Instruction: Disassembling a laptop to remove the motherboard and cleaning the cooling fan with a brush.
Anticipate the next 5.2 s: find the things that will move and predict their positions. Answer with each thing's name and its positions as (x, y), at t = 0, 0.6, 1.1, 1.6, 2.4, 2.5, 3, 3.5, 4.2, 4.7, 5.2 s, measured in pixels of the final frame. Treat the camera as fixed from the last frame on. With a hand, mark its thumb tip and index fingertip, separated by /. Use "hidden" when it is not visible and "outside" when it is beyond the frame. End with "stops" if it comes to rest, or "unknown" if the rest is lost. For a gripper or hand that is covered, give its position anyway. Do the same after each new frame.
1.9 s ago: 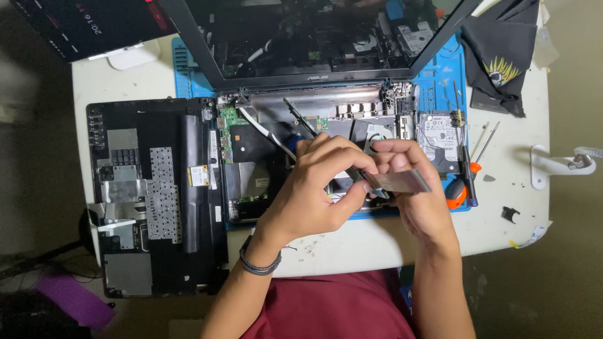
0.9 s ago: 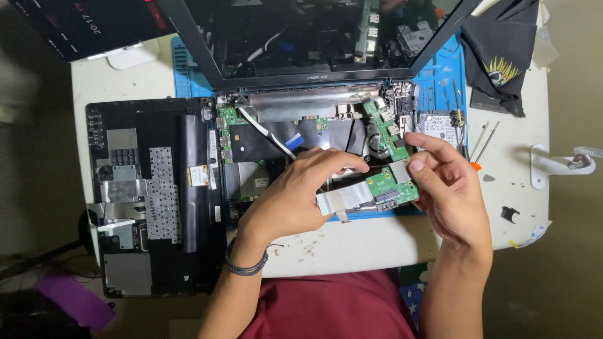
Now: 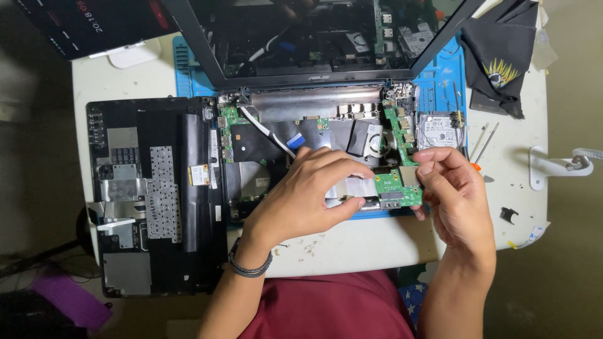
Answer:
green L-shaped circuit board with ribbon cable: (405, 165) (413, 160) (407, 155) (408, 154) (407, 152) (408, 152) (404, 150) stops
left hand: (361, 203)/(374, 177) (370, 187)/(383, 173) (370, 195)/(375, 180) (370, 199)/(371, 189) (361, 192)/(371, 183) (354, 193)/(364, 181) (314, 189)/(322, 176) (317, 192)/(322, 185) (322, 191)/(329, 181) (325, 194)/(339, 175) (318, 194)/(328, 185)
right hand: (423, 171)/(420, 160) (431, 158)/(425, 154) (402, 167)/(421, 152) (403, 171)/(419, 149) (402, 166)/(413, 141) (397, 169)/(404, 143) (340, 192)/(338, 173) (341, 190)/(342, 176) (342, 192)/(344, 182) (346, 192)/(347, 183) (347, 191)/(345, 181)

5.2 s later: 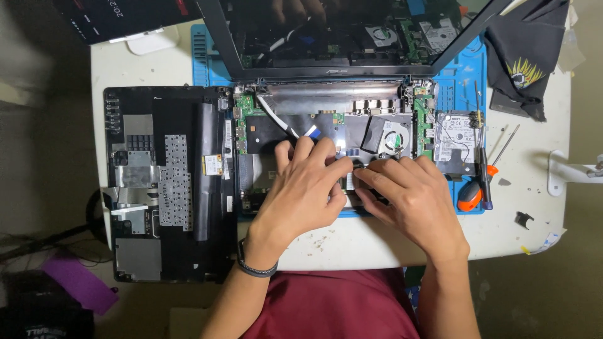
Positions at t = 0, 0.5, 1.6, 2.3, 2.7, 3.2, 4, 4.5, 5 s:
small blue tape strip: (312, 133) (312, 133) (312, 133) (312, 133) (312, 133) (312, 133) (333, 156) (347, 173) (359, 172)
left hand: (331, 189)/(341, 180) (331, 189)/(336, 181) (338, 194)/(337, 179) (338, 194)/(337, 178) (338, 194)/(338, 178) (338, 193)/(336, 177) (306, 170)/(305, 160) (339, 162)/(342, 171) (337, 171)/(349, 164)
right hand: (360, 187)/(360, 177) (358, 185)/(357, 178) (354, 186)/(354, 177) (353, 186)/(351, 176) (353, 186)/(350, 179) (348, 192)/(351, 183) (325, 134)/(317, 136) (352, 175)/(345, 173) (360, 180)/(360, 162)

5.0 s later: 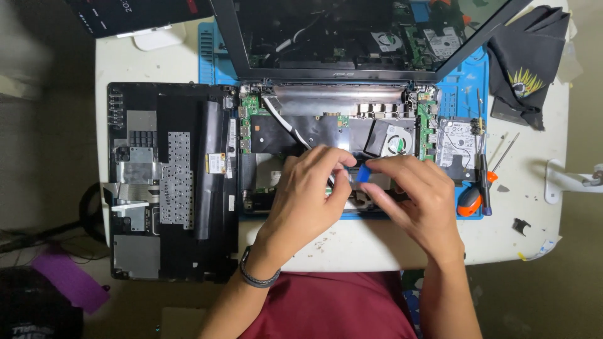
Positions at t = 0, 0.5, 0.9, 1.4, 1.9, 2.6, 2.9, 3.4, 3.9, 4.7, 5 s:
small blue tape strip: (364, 174) (350, 178) stops
left hand: (342, 172)/(355, 165) (328, 180)/(333, 173) (332, 195)/(335, 177) (332, 194)/(337, 178) (334, 194)/(338, 181) (337, 195)/(338, 183) (341, 191)/(343, 185) (338, 189)/(334, 188) (326, 191)/(331, 192) (319, 192)/(328, 202) (318, 188)/(322, 195)
right hand: (365, 182)/(366, 164) (356, 186)/(354, 172) (352, 188)/(348, 175) (355, 188)/(350, 173) (354, 185)/(348, 176) (350, 186)/(356, 182) (358, 186)/(357, 184) (362, 184)/(356, 182) (358, 188)/(351, 189) (354, 192)/(349, 187) (372, 183)/(369, 180)

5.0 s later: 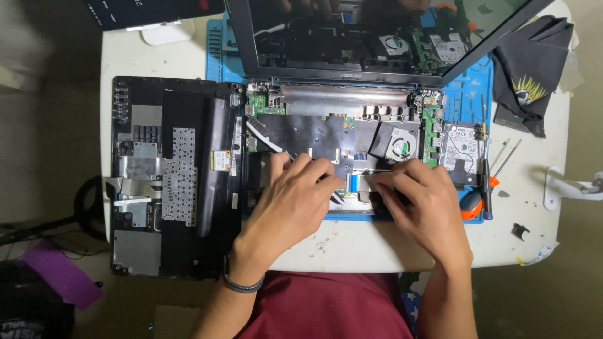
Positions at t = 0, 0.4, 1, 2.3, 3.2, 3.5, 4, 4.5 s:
laptop cooling fan: (395, 143) (395, 143) (395, 143) (368, 157) (283, 145) (284, 138) (303, 146) (305, 158)
white and black toothbrush: (281, 151) (281, 151) (281, 151) (281, 151) (320, 171) (366, 146) (382, 156) (369, 163)
left hand: (324, 189)/(328, 196) (331, 187)/(334, 194) (327, 189)/(337, 192) (352, 172)/(348, 132) (266, 157)/(272, 139) (272, 151)/(275, 136) (288, 154)/(291, 143) (305, 164)/(312, 141)
right hand: (378, 186)/(375, 182) (371, 196)/(371, 187) (370, 200)/(370, 199) (379, 179)/(378, 151) (328, 181)/(331, 168) (400, 171)/(392, 156) (416, 164)/(403, 160) (408, 165)/(397, 169)

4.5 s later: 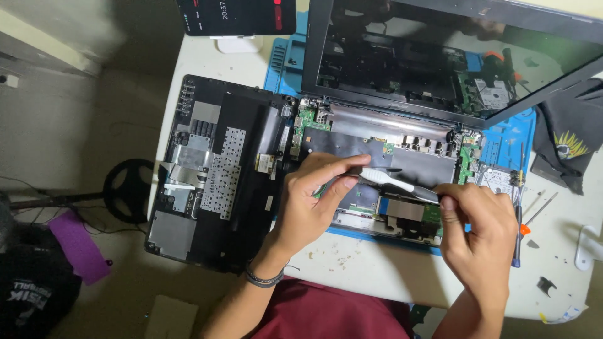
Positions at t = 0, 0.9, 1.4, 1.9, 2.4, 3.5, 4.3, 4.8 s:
laptop cooling fan: (351, 173) (355, 172) (360, 179) (363, 183) (365, 178) (362, 183) (366, 180) (368, 186)
white and black toothbrush: (410, 188) (422, 197) (421, 197) (419, 198) (408, 198) (424, 199) (432, 204) (423, 208)
left hand: (354, 178)/(363, 159) (353, 181)/(362, 162) (350, 185)/(343, 170) (356, 189)/(356, 179) (355, 185)/(352, 182) (350, 183)/(351, 176) (360, 187)/(360, 173) (355, 185)/(359, 181)
right hand: (447, 197)/(435, 199) (467, 205)/(451, 209) (474, 205)/(454, 206) (472, 205)/(452, 205) (461, 202)/(440, 205) (478, 202)/(459, 204) (486, 207)/(469, 206) (475, 209)/(462, 210)

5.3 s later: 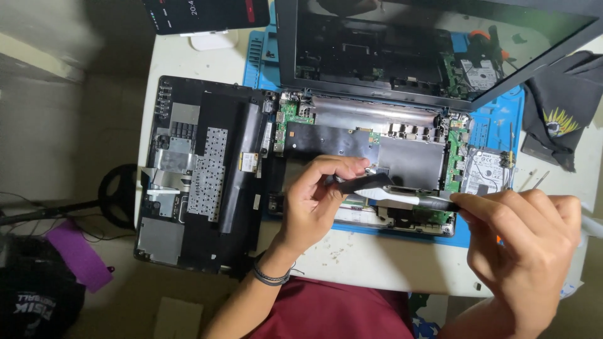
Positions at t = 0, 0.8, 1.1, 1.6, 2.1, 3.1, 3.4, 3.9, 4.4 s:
laptop cooling fan: (356, 184) (353, 184) (354, 183) (347, 183) (347, 187) (353, 169) (360, 175) (355, 173) (358, 178)
white and black toothbrush: (415, 200) (417, 197) (417, 197) (402, 201) (418, 198) (399, 180) (407, 187) (418, 187) (411, 192)
left hand: (343, 181)/(351, 179) (356, 186)/(355, 178) (357, 187)/(356, 178) (355, 192)/(337, 184) (349, 190)/(335, 179) (360, 183)/(345, 168) (363, 189)/(352, 175) (360, 186)/(347, 169) (362, 189)/(348, 175)
right hand: (468, 195)/(454, 200) (476, 194)/(458, 201) (473, 194)/(455, 198) (458, 193)/(442, 199) (474, 197)/(456, 200) (438, 182)/(438, 191) (460, 193)/(445, 198) (474, 199)/(457, 200) (465, 196)/(454, 200)

